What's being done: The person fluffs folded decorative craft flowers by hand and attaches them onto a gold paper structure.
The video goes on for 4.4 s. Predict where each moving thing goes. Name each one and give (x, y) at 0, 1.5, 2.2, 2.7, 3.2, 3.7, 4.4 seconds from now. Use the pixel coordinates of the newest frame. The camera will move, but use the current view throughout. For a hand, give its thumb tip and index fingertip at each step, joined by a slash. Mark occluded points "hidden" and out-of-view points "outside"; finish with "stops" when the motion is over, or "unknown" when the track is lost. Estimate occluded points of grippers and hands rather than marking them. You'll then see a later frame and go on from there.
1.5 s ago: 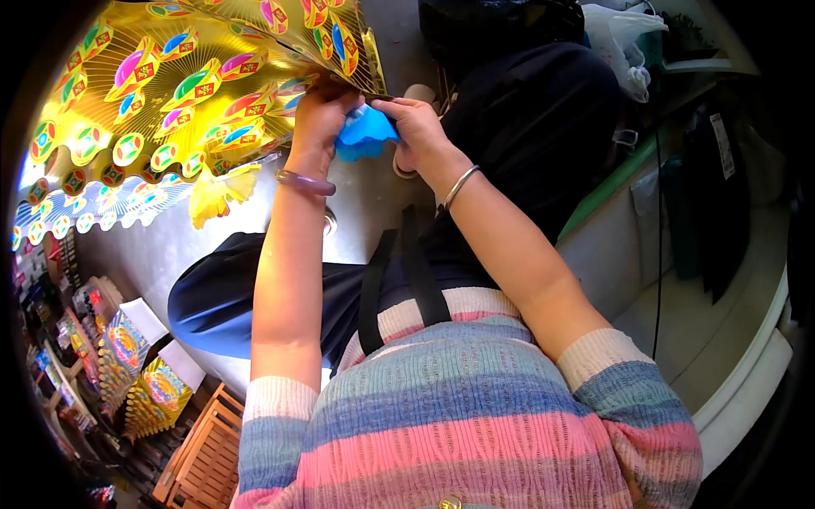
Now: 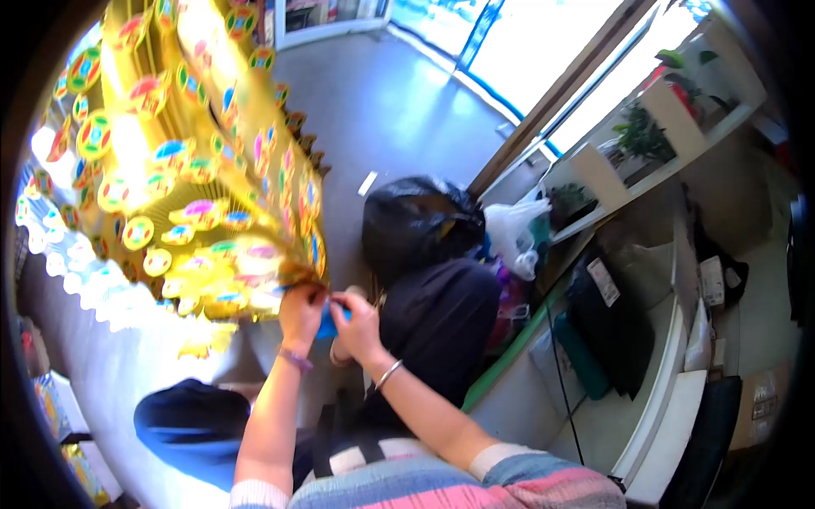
blue craft flower: (331, 319) (325, 318) (331, 321) (331, 323) (319, 311) (323, 303) (312, 294)
gold and silver paper structure: (191, 178) (201, 240) (190, 186) (184, 179) (193, 232) (209, 259) (218, 271)
left hand: (324, 291)/(322, 292) (327, 288)/(323, 282) (326, 295)/(322, 290) (328, 296)/(325, 291) (283, 288)/(290, 289) (271, 296)/(269, 283) (297, 314)/(287, 287)
right hand: (334, 306)/(336, 296) (336, 298)/(331, 296) (345, 296)/(335, 295) (327, 294)/(323, 287) (352, 310)/(351, 287) (350, 288)/(346, 286) (319, 308)/(333, 273)

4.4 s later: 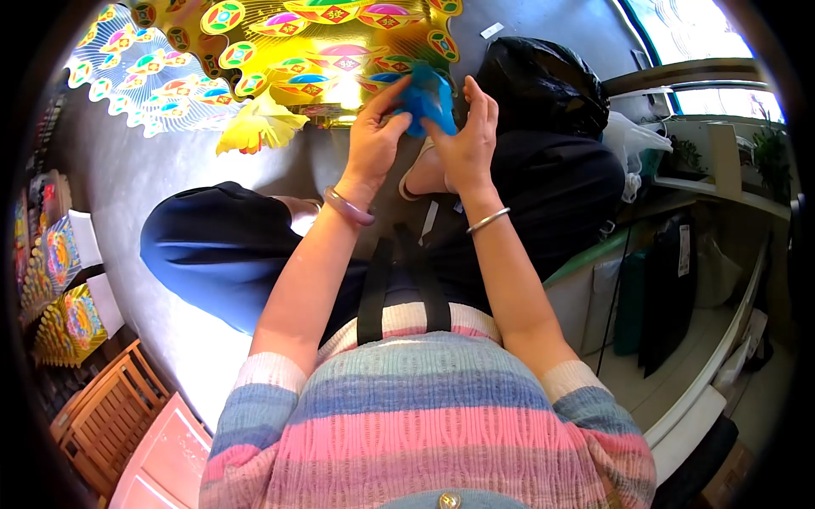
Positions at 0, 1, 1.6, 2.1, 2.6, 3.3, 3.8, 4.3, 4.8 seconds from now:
blue craft flower: (428, 101) (452, 107) (436, 95) (496, 70) (512, 54) (515, 41) stops
gold and silver paper structure: (306, 51) (306, 51) (298, 47) (305, 20) (303, 12) (293, 20) (309, 28) (313, 26) (319, 38)
left hand: (406, 116)/(404, 80) (347, 107)/(337, 86) (228, 61)/(217, 75) (283, 43)/(283, 57) (320, 56)/(306, 78) (122, 128)/(109, 127) (115, 131)/(116, 124) (150, 141)/(136, 134) (219, 179)/(210, 183)
right hand: (433, 119)/(468, 85) (478, 95)/(480, 83) (455, 77)/(467, 60) (534, 66)/(538, 61) (504, 80)/(511, 62) outside outside outside (375, 135)/(377, 132)

